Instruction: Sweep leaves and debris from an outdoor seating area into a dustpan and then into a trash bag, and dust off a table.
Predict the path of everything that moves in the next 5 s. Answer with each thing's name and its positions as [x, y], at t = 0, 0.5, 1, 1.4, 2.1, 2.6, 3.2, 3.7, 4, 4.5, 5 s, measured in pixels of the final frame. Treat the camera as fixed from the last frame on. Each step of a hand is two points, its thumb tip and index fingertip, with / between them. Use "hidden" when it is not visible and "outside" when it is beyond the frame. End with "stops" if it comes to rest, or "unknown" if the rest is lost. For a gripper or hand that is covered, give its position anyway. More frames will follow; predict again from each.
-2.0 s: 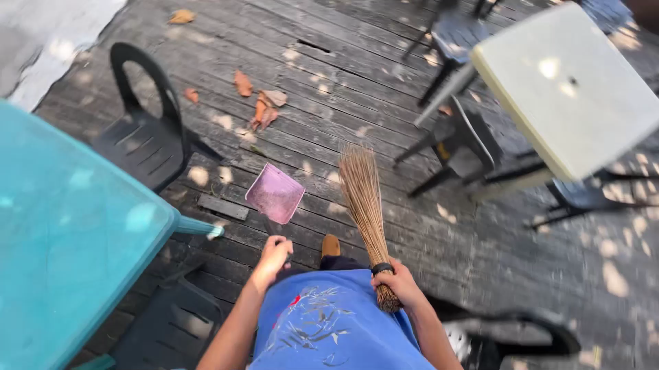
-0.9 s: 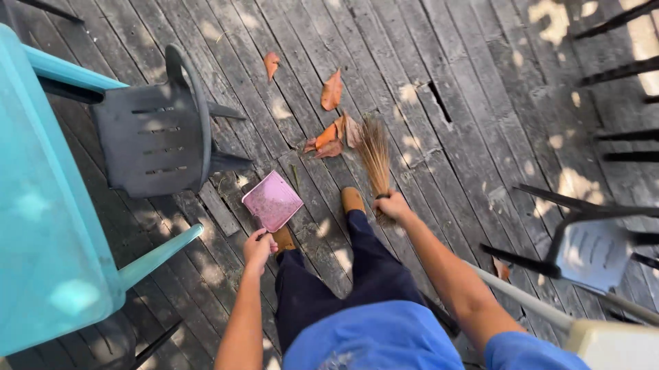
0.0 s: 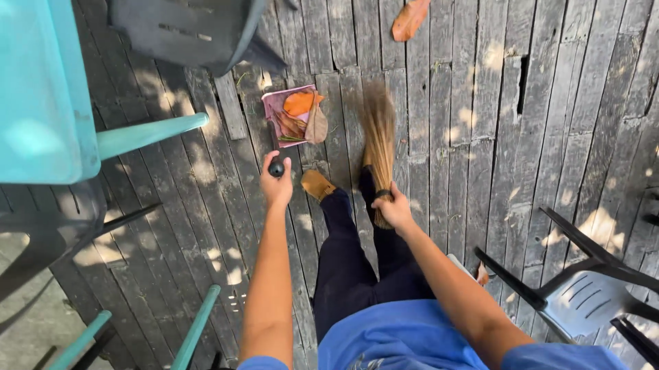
stick broom: [380, 154] [318, 174] [493, 64] [475, 16] outside outside outside outside outside outside outside
pink long-handled dustpan: [291, 118] [281, 128] [337, 68] outside outside outside outside outside outside outside outside
pile of orange and brown dry leaves: [302, 116] [290, 116] [322, 89] [374, 40] [366, 28] [335, 22] outside outside outside outside outside
large orange leaf: [410, 18] [410, 18] [410, 18] [413, 11] outside outside outside outside outside outside outside
left hand: [289, 158]/[279, 152] [255, 180]/[248, 175] [250, 163]/[251, 161] [358, 61]/[352, 62] [328, 6]/[320, 6] outside outside outside outside outside outside
right hand: [371, 203]/[390, 183] [332, 224]/[359, 191] [477, 116]/[493, 98] [465, 71]/[472, 54] [492, 17]/outside outside outside outside outside outside outside

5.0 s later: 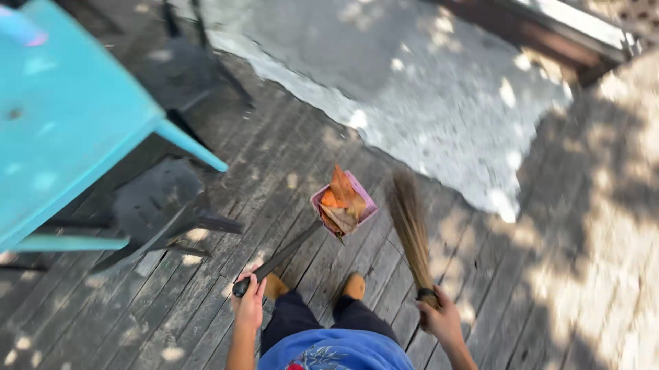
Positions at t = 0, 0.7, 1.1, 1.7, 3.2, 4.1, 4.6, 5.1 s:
stick broom: [413, 245] [298, 302] [160, 365] outside outside outside outside outside
pink long-handled dustpan: [343, 205] [196, 321] outside outside outside outside outside outside
pile of orange and brown dry leaves: [339, 212] [195, 331] outside outside outside outside outside outside
large orange leaf: [342, 188] [162, 325] outside outside outside outside outside outside
yellow leaf: [355, 205] [176, 350] outside outside outside outside outside outside
left hand: [252, 279]/[251, 277] outside outside outside outside outside outside outside
right hand: [423, 307]/[435, 288] [310, 317]/[310, 317] outside outside outside outside outside outside

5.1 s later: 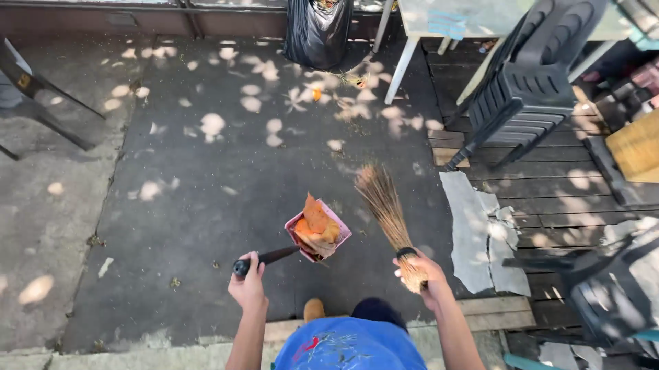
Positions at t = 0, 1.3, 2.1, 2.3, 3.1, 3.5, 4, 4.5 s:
stick broom: [391, 224] [340, 29] [309, 45] [313, 45] outside outside outside outside
pink long-handled dustpan: [317, 231] [293, 29] [289, 34] [290, 39] outside outside outside outside
pile of orange and brown dry leaves: [316, 236] [294, 94] [292, 98] [294, 100] [267, 43] outside outside outside
large orange leaf: [314, 214] [293, 21] [290, 28] [288, 33] outside outside outside hidden
left hand: [252, 256]/[252, 257] [278, 39]/[276, 37] [280, 40]/[277, 40] [274, 47]/[274, 49] outside outside outside outside
right hand: [415, 263]/[404, 248] [343, 33]/[347, 38] [326, 47]/[330, 51] [322, 53]/[328, 56] [320, 6]/[318, 7] outside outside outside

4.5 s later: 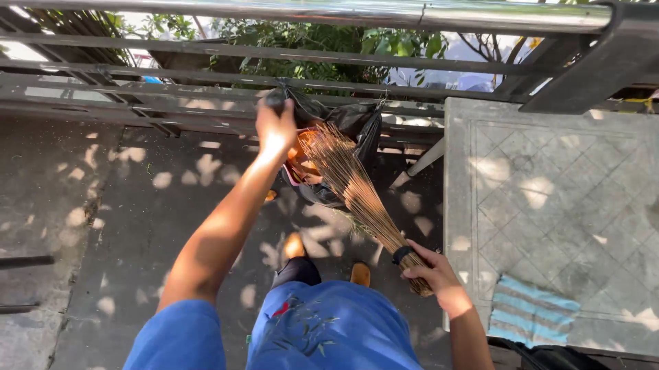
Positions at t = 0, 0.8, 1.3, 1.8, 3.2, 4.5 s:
stick broom: [362, 203] [351, 161] [371, 156] [408, 156] [222, 207] [363, 243]
pink long-handled dustpan: [307, 159] [279, 93] [291, 94] [273, 144] [195, 204] [253, 218]
pile of orange and brown dry leaves: [307, 159] hidden hidden [333, 142] stops
small yellow-orange leaf: [270, 195] [270, 195] hidden hidden [232, 229] [286, 182]
left hand: [289, 104]/[277, 98] [327, 16]/[319, 9] [281, 69]/[270, 62] [229, 173]/[212, 171] [194, 235]/[185, 231] [213, 99]/[192, 91]
right hand: [410, 274]/[406, 242] [386, 225]/[386, 202] [410, 220]/[411, 199] [496, 218]/[476, 192] [235, 225]/[246, 214] [398, 326]/[406, 290]

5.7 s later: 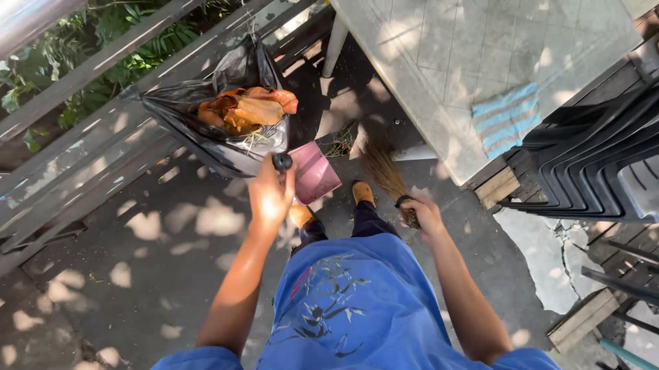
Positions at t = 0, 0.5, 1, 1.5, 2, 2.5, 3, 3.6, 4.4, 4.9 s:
stick broom: [389, 180] [382, 134] [344, 175] [338, 228] [351, 231] [374, 113] [377, 60] [384, 26] [361, 130] [348, 100]
pink long-handled dustpan: [311, 173] [318, 160] [319, 172] [298, 231] outside [303, 165] [264, 155] [307, 133] [289, 172] [293, 216]
clump of grass scraps: [341, 142] [341, 142] [317, 183] [286, 222] [233, 287] [257, 159] [305, 102] [305, 102] hidden hidden
left hand: [294, 165]/[279, 154] [319, 193]/[307, 192] [325, 208]/[318, 212] [299, 282]/[288, 283] outside outside [285, 71]/[258, 50] [290, 102]/[266, 91] [273, 166]/[247, 159] [302, 242]/[281, 250]
right hand: [403, 203]/[405, 198] [383, 153]/[394, 146] [368, 195]/[364, 186] [390, 246]/[377, 227] [459, 222]/[412, 208] [481, 113]/[441, 88] [464, 52]/[442, 33] [487, 23]/[468, 8] [425, 90]/[406, 87] [442, 42]/[420, 43]

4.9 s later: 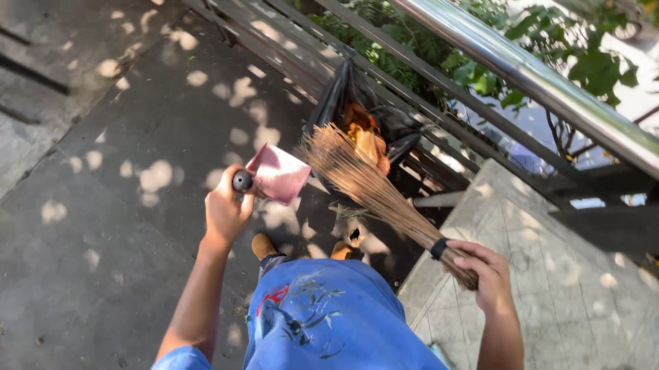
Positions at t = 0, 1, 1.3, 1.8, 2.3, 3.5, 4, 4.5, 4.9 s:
stick broom: [386, 200] [127, 195] [47, 204] outside outside outside outside outside outside
pink long-handled dustpan: [277, 174] [45, 268] [8, 288] outside outside outside outside outside outside
left hand: [256, 188]/[245, 170] [42, 290]/[26, 285] outside outside outside outside outside outside outside
right hand: [459, 261]/[452, 245] [173, 203]/[166, 200] [91, 203]/[92, 203] outside outside outside outside outside outside

